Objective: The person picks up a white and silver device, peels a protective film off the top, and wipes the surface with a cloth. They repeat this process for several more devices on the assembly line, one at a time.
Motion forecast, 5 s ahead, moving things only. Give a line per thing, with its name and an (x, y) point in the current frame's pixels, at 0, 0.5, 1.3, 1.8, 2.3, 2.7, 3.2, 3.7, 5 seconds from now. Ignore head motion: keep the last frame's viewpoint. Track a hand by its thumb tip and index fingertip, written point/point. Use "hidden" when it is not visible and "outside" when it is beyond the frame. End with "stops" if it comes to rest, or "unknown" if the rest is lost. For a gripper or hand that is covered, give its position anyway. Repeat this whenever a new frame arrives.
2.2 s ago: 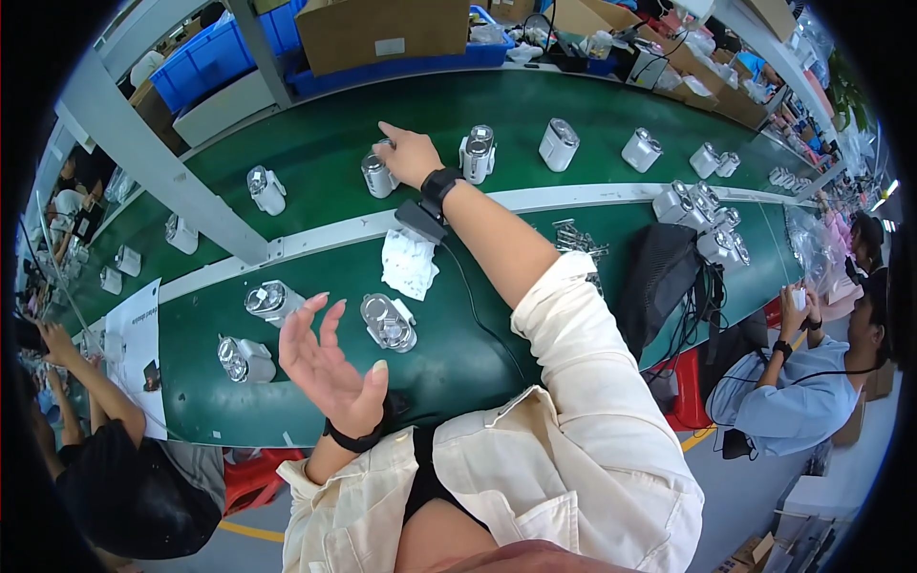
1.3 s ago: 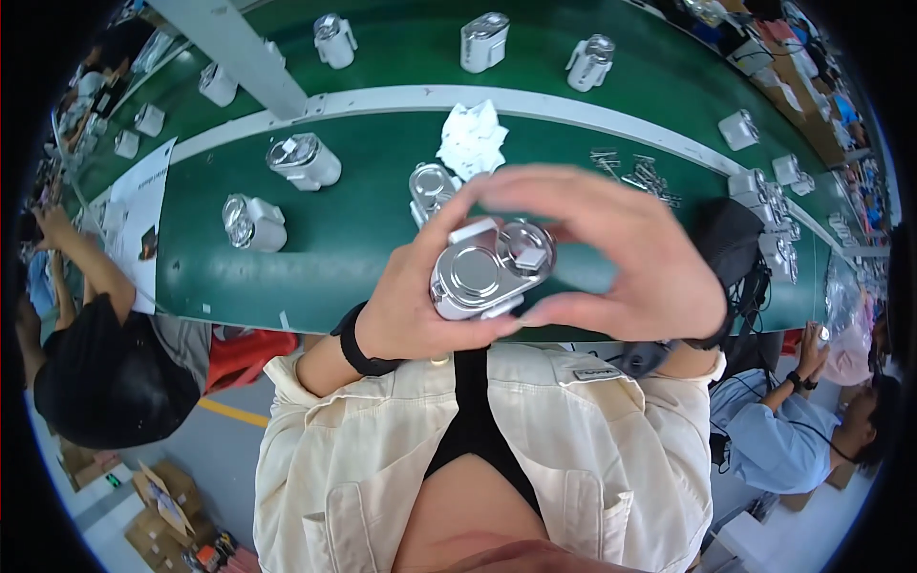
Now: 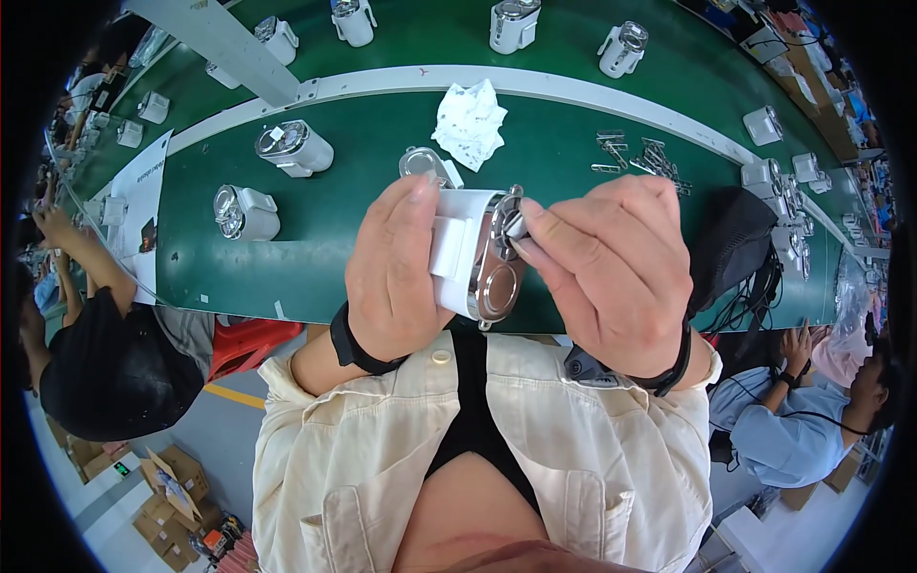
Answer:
white device with silver top: (479, 254) (483, 242) (494, 234) (504, 232) (501, 231) (479, 253) (493, 275) (498, 274) (496, 225)
left hand: (488, 244)/(425, 174) (488, 240)/(429, 169) (490, 234)/(431, 161) (494, 232)/(445, 163) (494, 240)/(440, 168) (492, 273)/(419, 159) (506, 268)/(467, 183) (507, 255)/(469, 183) (500, 232)/(458, 159)
right hand: (537, 245)/(540, 211) (548, 238)/(539, 209) (543, 232)/(547, 208) (539, 237)/(549, 209) (539, 244)/(533, 207) (528, 256)/(506, 186) (524, 265)/(476, 210) (532, 243)/(478, 201) (548, 229)/(552, 198)

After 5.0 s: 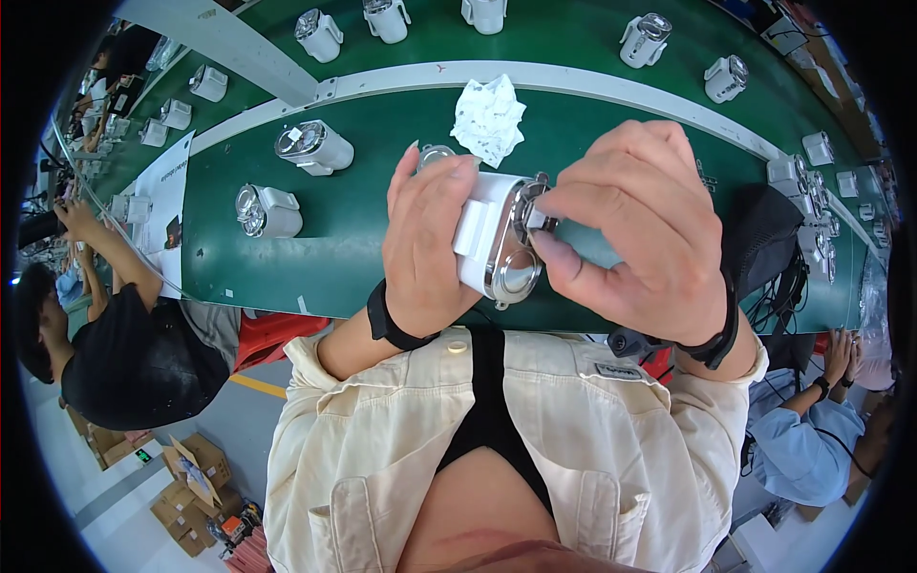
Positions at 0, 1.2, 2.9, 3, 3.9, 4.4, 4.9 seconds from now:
white device with silver top: (500, 236) (563, 121) (679, 31) stops
white device with silver top: (484, 11) (484, 11) (465, 243) (466, 243) (470, 268) (481, 286) (480, 268)
left hand: (517, 233)/(469, 164) (539, 266)/(431, 177) (502, 238)/(408, 155) (502, 237)/(410, 154) (503, 266)/(432, 178) (517, 265)/(454, 193) (515, 267)/(448, 167)
right hand: (562, 234)/(563, 205) (599, 73)/(557, 56) (503, 232)/(501, 212) (503, 231)/(500, 211) (498, 251)/(449, 184) (518, 283)/(464, 208) (502, 263)/(476, 192)

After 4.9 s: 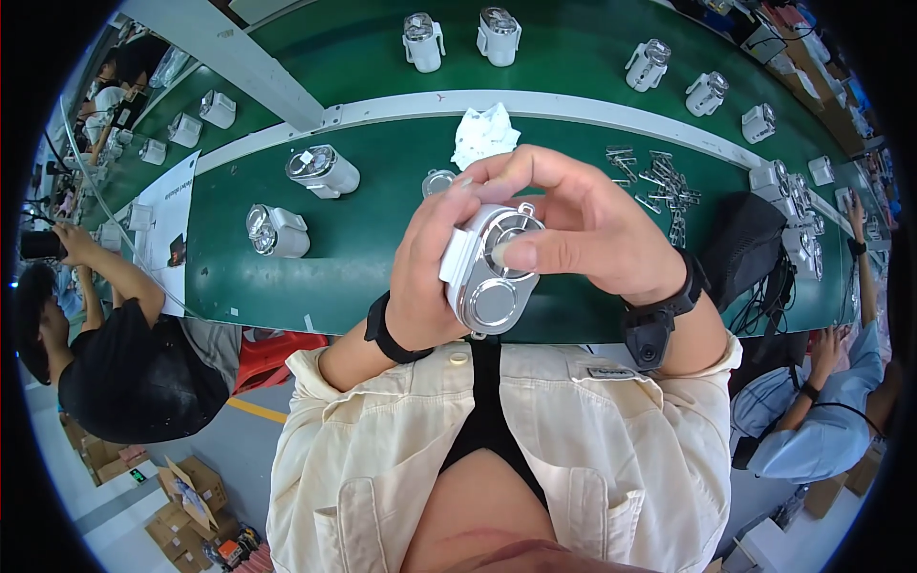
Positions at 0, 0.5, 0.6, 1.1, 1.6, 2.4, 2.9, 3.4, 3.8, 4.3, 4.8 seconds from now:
white device with silver top: (491, 268) (517, 204) (555, 98) hidden hidden (698, 88) stops
white device with silver top: (499, 37) (499, 37) (499, 37) (521, 39) (514, 89) (485, 240) (489, 246) (482, 235) (491, 238) (486, 237) (499, 257)
left hand: (516, 277)/(459, 181) (529, 258)/(457, 144) (513, 250)/(400, 134) (434, 220)/(319, 153) (459, 219)/(352, 126) (508, 242)/(425, 153) (517, 253)/(439, 157) (507, 240)/(426, 152) (512, 243)/(441, 156) (512, 241)/(437, 150) (520, 262)/(461, 166)
right hand: (511, 263)/(485, 202) (557, 155)/(521, 132) (590, 67)/(557, 62) (530, 20)/(550, 3) (537, 92)/(509, 24) (530, 227)/(522, 201) (529, 231)/(518, 197) (538, 215)/(526, 181) (546, 232)/(530, 193) (546, 234)/(521, 163) (513, 235)/(466, 198)

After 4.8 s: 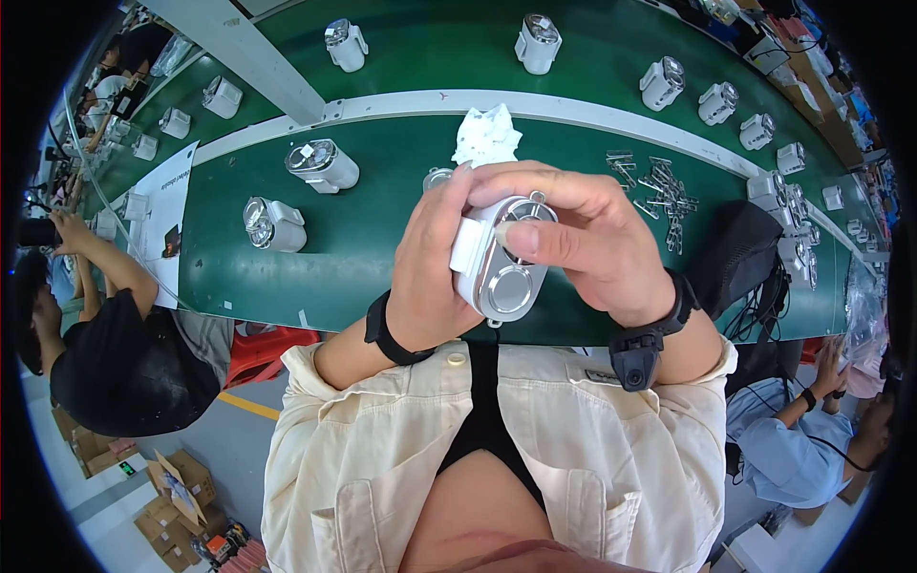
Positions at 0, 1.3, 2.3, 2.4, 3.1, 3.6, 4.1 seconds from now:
white device with silver top: (500, 259) (478, 60) (493, 54) stops
white device with silver top: (537, 44) (537, 44) (506, 255) (501, 262) (499, 239) (499, 256) (496, 255)
left hand: (519, 264)/(465, 167) (449, 251)/(330, 172) (532, 325)/(477, 157) (532, 324)/(474, 164) (512, 240)/(452, 178) (512, 245)/(465, 199) (514, 258)/(455, 190)
right hand: (516, 239)/(468, 200) (478, 22)/(473, 26) (557, 291)/(529, 186) (566, 276)/(544, 188) (546, 209)/(556, 213) (544, 240)/(555, 227) (569, 218)/(552, 166)

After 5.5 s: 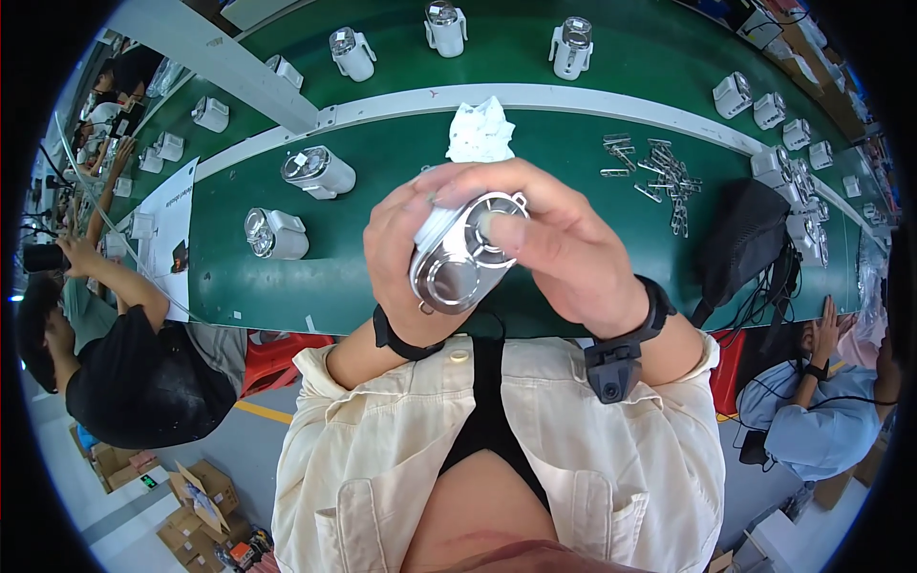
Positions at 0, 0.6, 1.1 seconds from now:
white device with silver top: (466, 252) (468, 244) (490, 201)
left hand: (500, 249)/(425, 190) (498, 230)/(421, 184) (534, 235)/(439, 153)
right hand: (503, 220)/(448, 199) (504, 203)/(441, 186) (523, 154)/(473, 136)

